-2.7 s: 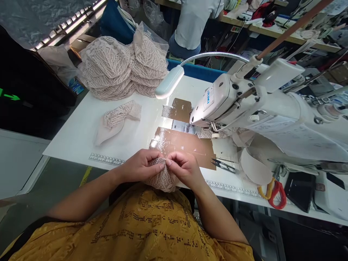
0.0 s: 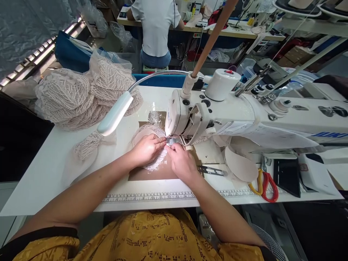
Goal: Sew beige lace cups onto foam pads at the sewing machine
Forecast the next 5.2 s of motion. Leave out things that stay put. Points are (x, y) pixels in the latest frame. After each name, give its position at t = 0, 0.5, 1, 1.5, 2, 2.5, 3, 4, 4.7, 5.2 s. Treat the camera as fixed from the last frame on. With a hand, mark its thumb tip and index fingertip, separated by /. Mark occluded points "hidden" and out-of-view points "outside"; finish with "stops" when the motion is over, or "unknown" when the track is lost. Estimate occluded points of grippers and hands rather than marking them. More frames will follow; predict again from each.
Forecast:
beige lace cup with foam pad: (151, 145) (149, 142) (135, 151) (135, 151) (132, 151) (98, 148) stops
beige lace cup with foam pad: (86, 153) (86, 153) (86, 153) (68, 190) (158, 197) (156, 185) (148, 174) (150, 184) (160, 178) (153, 183)
left hand: (164, 148)/(169, 143) (162, 147)/(166, 138) (107, 172)/(112, 150) (63, 187)/(70, 185) (141, 163)/(142, 157) (131, 193)/(139, 162) (130, 187)/(147, 173) (140, 183)/(146, 175) (125, 173)/(149, 170) (127, 227)/(120, 230)
right hand: (173, 154)/(165, 146) (173, 154)/(165, 146) (171, 154)/(166, 148) (147, 189)/(148, 155) (173, 199)/(164, 182) (158, 204)/(159, 211) (162, 180)/(164, 179) (165, 179)/(160, 180) (166, 174)/(165, 167) (166, 174)/(168, 163)

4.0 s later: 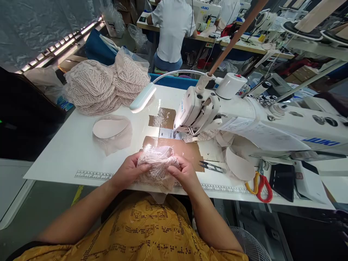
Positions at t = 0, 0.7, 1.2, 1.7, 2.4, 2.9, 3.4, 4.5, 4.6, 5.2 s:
beige lace cup with foam pad: (158, 167) (166, 163) (160, 166) (151, 179) (151, 179) (151, 174) (154, 140) (157, 135) stops
left hand: (150, 163)/(154, 159) (139, 152)/(158, 155) (137, 196)/(130, 199) (152, 179)/(151, 174) (157, 164)/(153, 168) (146, 146)/(142, 150) (168, 145)/(170, 149) (169, 141)/(175, 138) (169, 141)/(175, 137) (163, 140)/(166, 134)
right hand: (172, 162)/(166, 165) (173, 159)/(172, 155) (173, 158)/(175, 151) (154, 169)/(156, 170) (160, 162)/(163, 169) (171, 155)/(173, 158) (182, 148)/(177, 146) (181, 148)/(173, 139) stops

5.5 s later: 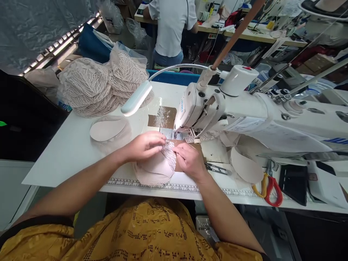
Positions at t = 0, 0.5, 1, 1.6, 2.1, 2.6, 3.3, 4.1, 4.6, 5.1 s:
beige lace cup with foam pad: (156, 164) (157, 163) (159, 164) (162, 163) (159, 158) (156, 149) stops
left hand: (161, 149)/(167, 146) (163, 149)/(156, 142) (163, 155)/(167, 150) (170, 153)/(174, 142) (166, 148)/(175, 139) (168, 154)/(165, 156) (163, 152)/(164, 154) (163, 152)/(163, 155) (164, 153)/(163, 155) (169, 161)/(168, 159)
right hand: (179, 153)/(171, 149) (178, 154)/(170, 150) (181, 153)/(175, 155) (182, 151)/(175, 145) (182, 151)/(175, 146) (185, 149)/(177, 147) (185, 152)/(178, 154) (185, 167)/(178, 170) (179, 176)/(174, 180) (176, 171)/(170, 165)

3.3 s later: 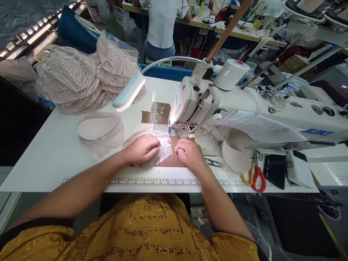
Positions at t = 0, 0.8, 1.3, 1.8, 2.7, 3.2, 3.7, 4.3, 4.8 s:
beige lace cup with foam pad: (150, 147) (150, 147) (150, 147) (150, 146) (148, 146) (148, 146) (148, 144) (149, 131) (148, 128)
left hand: (158, 148)/(158, 150) (158, 148)/(158, 151) (159, 149)/(158, 151) (164, 156)/(163, 155) (165, 158)/(168, 154) (160, 150)/(169, 145) (159, 148)/(169, 143) (160, 137)/(169, 134) (160, 136)/(169, 135)
right hand: (180, 147)/(172, 150) (180, 161)/(173, 165) (174, 171)/(169, 175) (171, 166)/(165, 160) (178, 159)/(170, 152) (175, 158)/(168, 153) (175, 156)/(169, 153) (176, 145)/(168, 143) (174, 144)/(167, 136)

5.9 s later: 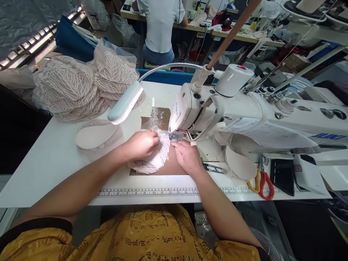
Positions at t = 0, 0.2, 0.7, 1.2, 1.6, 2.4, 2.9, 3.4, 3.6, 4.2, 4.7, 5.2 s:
beige lace cup with foam pad: (150, 152) (150, 151) (151, 150) (152, 143) (152, 142) (152, 144) (153, 144) (154, 144) (154, 142) (155, 139) stops
left hand: (159, 145)/(155, 145) (162, 147)/(160, 148) (165, 148)/(170, 143) (163, 145)/(167, 140) (154, 133)/(152, 131) (158, 141)/(157, 137) (159, 142)/(158, 139) (160, 141)/(159, 138) (159, 139)/(158, 135) (159, 137)/(157, 133) (155, 134)/(155, 128) (147, 141)/(152, 135)
right hand: (178, 149)/(170, 143) (178, 148)/(170, 143) (176, 149)/(169, 142) (172, 153)/(167, 150) (170, 156)/(165, 154) (172, 153)/(166, 150) (178, 150)/(170, 146) (177, 150)/(169, 145) (177, 149)/(170, 143) (178, 150)/(170, 142) (177, 152)/(168, 147) (177, 150)/(169, 142)

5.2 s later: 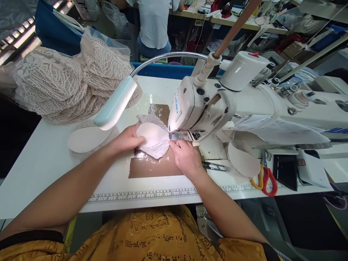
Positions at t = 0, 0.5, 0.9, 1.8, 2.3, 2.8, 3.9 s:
left hand: (145, 141)/(150, 134) (138, 146)/(131, 149) (166, 144)/(163, 146) (166, 147)/(169, 144) (170, 149)/(169, 143) (163, 145)/(169, 141) (166, 150)/(170, 144)
right hand: (178, 149)/(169, 141) (178, 149)/(169, 142) (177, 151)/(169, 146) (173, 152)/(165, 148) (173, 151)/(167, 146) (176, 150)/(169, 143) (176, 149)/(169, 143)

